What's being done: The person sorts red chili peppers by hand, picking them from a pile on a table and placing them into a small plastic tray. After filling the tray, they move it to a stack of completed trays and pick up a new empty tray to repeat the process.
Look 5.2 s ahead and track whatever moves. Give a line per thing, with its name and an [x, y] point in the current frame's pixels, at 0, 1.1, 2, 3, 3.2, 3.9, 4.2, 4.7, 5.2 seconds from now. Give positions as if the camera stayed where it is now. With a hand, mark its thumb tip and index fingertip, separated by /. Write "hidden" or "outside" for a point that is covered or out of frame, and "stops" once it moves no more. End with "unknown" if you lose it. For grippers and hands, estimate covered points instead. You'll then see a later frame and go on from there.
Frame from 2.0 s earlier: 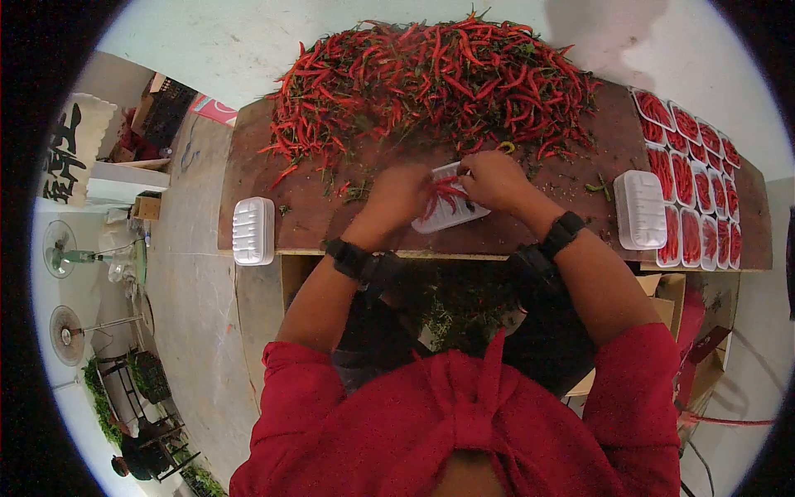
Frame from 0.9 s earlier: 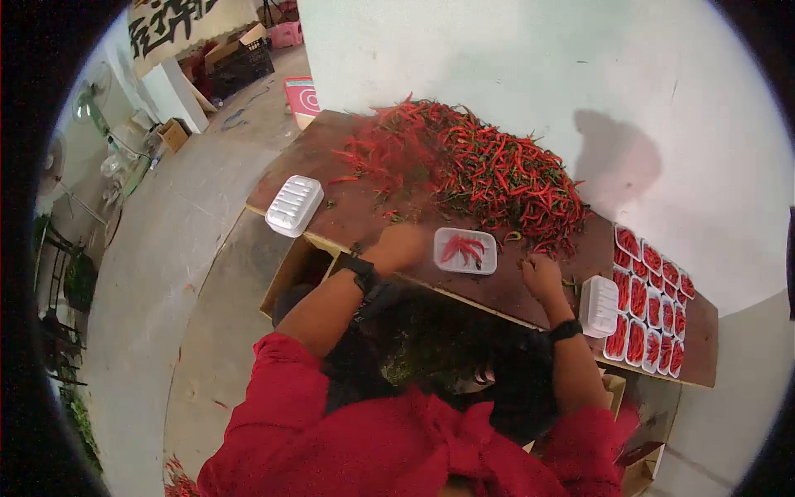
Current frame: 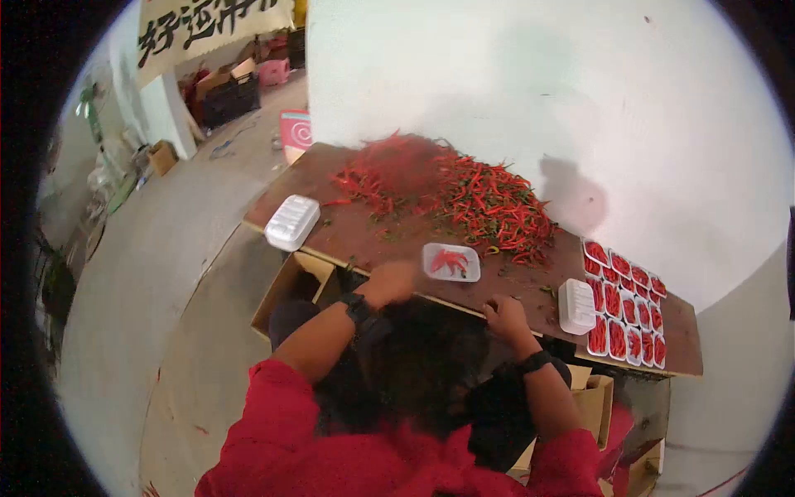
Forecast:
white plastic tray: [451, 262] [504, 282] stops
small bunch of red chili peppers: [450, 261] [504, 279] stops
red chili pepper: hidden hidden [439, 253] [447, 253] [446, 253] [449, 256] [440, 256] [385, 240] hidden
left hand: [409, 287]/[411, 273] [469, 250]/[474, 238] [428, 259]/[433, 250] [440, 254]/[434, 246] [439, 252]/[438, 244] [447, 259]/[443, 254] [438, 260]/[430, 260] [387, 245]/[380, 238] [375, 253]/[375, 249]
right hand: [483, 307]/[487, 306] [530, 287]/[537, 283] [491, 267]/[498, 259] [461, 263]/[462, 262] [459, 256]/[459, 257] [459, 256]/[459, 260] [451, 252]/[455, 253] [433, 270]/[435, 267] [459, 260]/[461, 260]

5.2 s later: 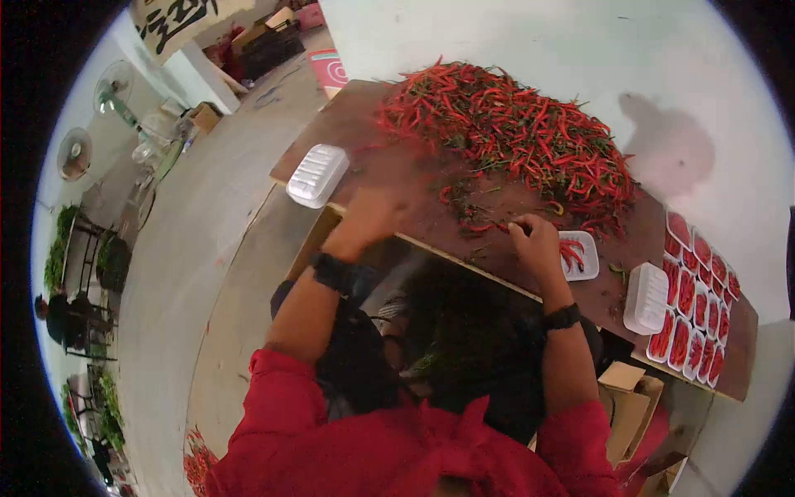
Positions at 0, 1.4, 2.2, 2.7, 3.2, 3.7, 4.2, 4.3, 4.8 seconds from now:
white plastic tray: [571, 256] [571, 256] [571, 256] [571, 256] [571, 256] [567, 255] [560, 255] [556, 254] [549, 254]
small bunch of red chili peppers: [570, 253] [570, 253] [570, 253] [570, 253] [570, 253] [570, 253] [562, 249] [557, 247] [548, 246]
red chili pepper: [481, 227] [488, 220] [510, 235] [532, 271] [550, 277] [560, 259] [554, 248] [550, 245] [540, 243]
left hand: [402, 214]/[404, 208] [469, 206]/[468, 203] [495, 240]/[493, 235] [520, 271]/[518, 263] [536, 272]/[534, 264] [541, 274]/[547, 267] [531, 265]/[548, 260] [527, 261]/[544, 256] [513, 256]/[522, 252]
right hand: [510, 227]/[514, 224] [500, 240]/[502, 236] [517, 253]/[517, 247] [537, 277]/[536, 271] [556, 285]/[562, 278] [595, 264]/[598, 259] [579, 248]/[582, 241] [574, 247]/[576, 240] [564, 244]/[567, 239]

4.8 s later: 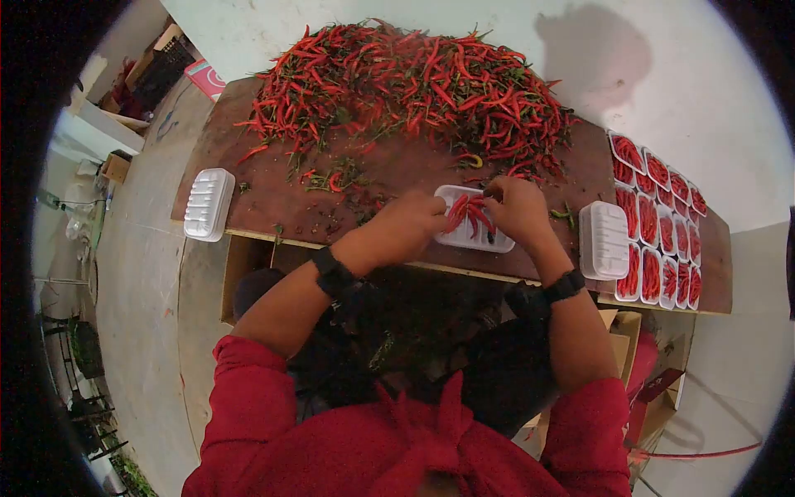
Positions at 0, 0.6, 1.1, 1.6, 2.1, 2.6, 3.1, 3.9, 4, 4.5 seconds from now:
left hand: [429, 235]/[437, 228] [428, 236]/[437, 229] [426, 235]/[441, 227] [427, 235]/[442, 230] [425, 236]/[446, 224] [426, 234]/[461, 218] [418, 235]/[444, 221] [411, 222]/[430, 214] [416, 223]/[430, 217] [441, 225]/[446, 219]
right hand: [489, 203]/[493, 196] [482, 204]/[485, 196] [481, 202]/[484, 194] [476, 211]/[483, 202] [473, 210]/[480, 202] [468, 207]/[478, 199] [481, 203]/[487, 197] [487, 218]/[493, 212] [488, 217]/[494, 212] [497, 220]/[503, 215]

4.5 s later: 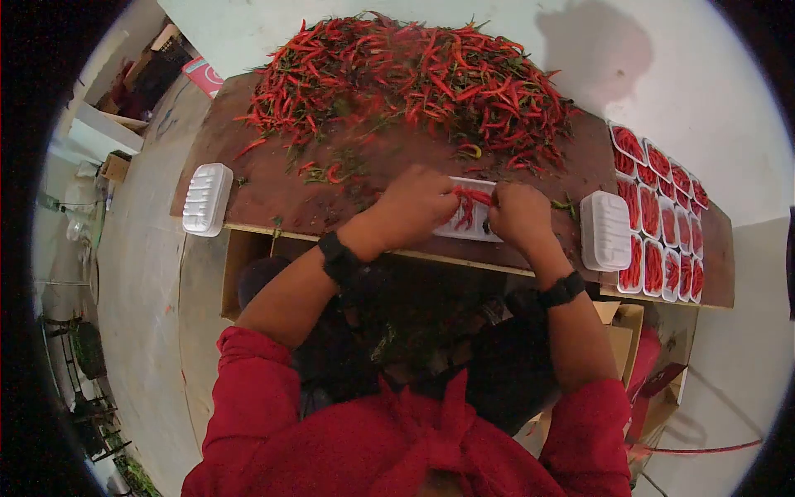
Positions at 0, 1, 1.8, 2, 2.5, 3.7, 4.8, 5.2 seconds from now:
left hand: [440, 215]/[445, 209] [454, 211]/[469, 198] [452, 212]/[471, 195] [451, 211]/[471, 196] [453, 210]/[469, 197] [451, 207]/[455, 195] [452, 206]/[465, 191] [450, 207]/[463, 190]
right hand: [497, 211]/[502, 205] [470, 219]/[482, 202] [470, 221]/[476, 204] [474, 217]/[479, 199] [472, 213]/[480, 208] [480, 209]/[486, 199] [468, 211]/[482, 208] [468, 204]/[481, 203]

